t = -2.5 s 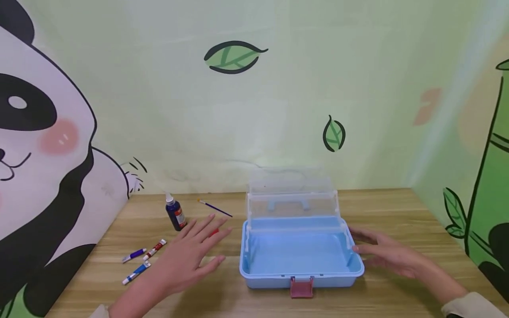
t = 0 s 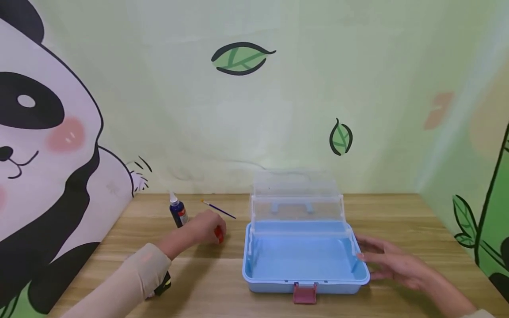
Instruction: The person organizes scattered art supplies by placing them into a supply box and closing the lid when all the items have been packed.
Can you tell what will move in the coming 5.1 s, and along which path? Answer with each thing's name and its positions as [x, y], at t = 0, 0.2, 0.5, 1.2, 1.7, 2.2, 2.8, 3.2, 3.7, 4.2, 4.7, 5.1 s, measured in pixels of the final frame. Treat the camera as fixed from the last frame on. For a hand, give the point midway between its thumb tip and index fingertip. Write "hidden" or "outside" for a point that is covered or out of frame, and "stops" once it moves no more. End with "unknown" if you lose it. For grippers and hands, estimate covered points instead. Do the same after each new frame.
small red paint jar: [218, 233] [218, 233] [218, 233] [218, 232] [220, 221] [236, 217] [243, 217] [250, 218] [253, 216] [252, 209] [250, 202] [249, 196]
left hand: [221, 233] [221, 234] [221, 235] [222, 232] [225, 221] [240, 218] [247, 218] [253, 220] [255, 218] [254, 211] [252, 205] [251, 198]

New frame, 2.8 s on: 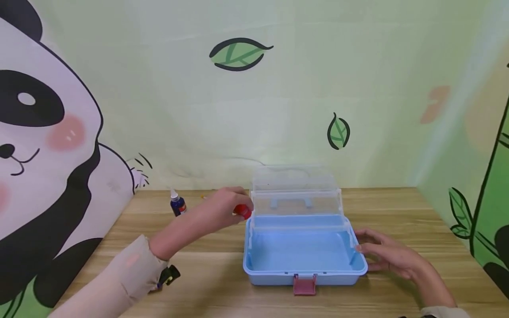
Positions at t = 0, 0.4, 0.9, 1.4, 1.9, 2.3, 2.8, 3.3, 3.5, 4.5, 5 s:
small red paint jar: [243, 211] [249, 213] [253, 210] [251, 204] [250, 197] [248, 191] [248, 183] [254, 177] [255, 177] [262, 163] [269, 164]
left hand: [246, 213] [252, 215] [255, 213] [253, 206] [251, 200] [250, 193] [249, 185] [254, 179] [254, 177] [262, 164] [268, 163]

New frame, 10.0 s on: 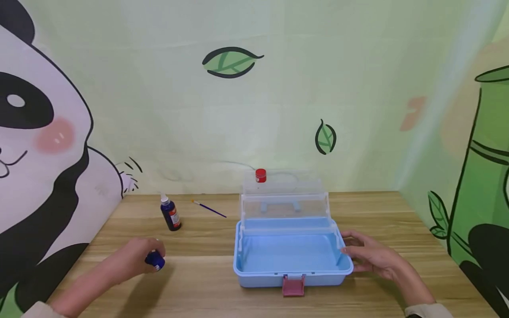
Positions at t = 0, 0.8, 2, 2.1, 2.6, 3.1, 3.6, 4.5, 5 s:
small blue paint jar: [155, 260] [180, 234] [204, 212] [207, 209] [219, 190] [224, 180] [233, 170] [243, 167] [252, 168]
left hand: [164, 256] [188, 234] [211, 213] [213, 210] [223, 191] [227, 182] [235, 173] [242, 169] [249, 170]

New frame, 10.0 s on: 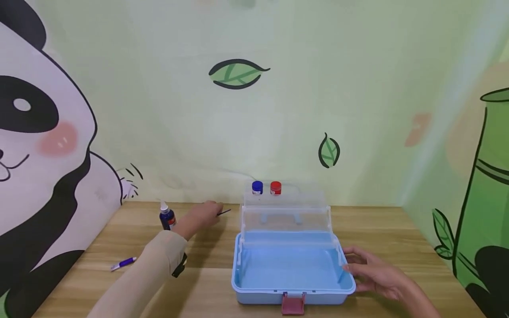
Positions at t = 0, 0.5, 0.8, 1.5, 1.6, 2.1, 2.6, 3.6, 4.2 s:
thin blue paintbrush: [217, 215] [219, 208] [223, 205] [218, 199] [218, 196] [233, 188] [255, 185] [270, 188] [280, 198]
left hand: [219, 212] [220, 207] [224, 205] [220, 199] [220, 195] [233, 186] [252, 184] [274, 187] [280, 196]

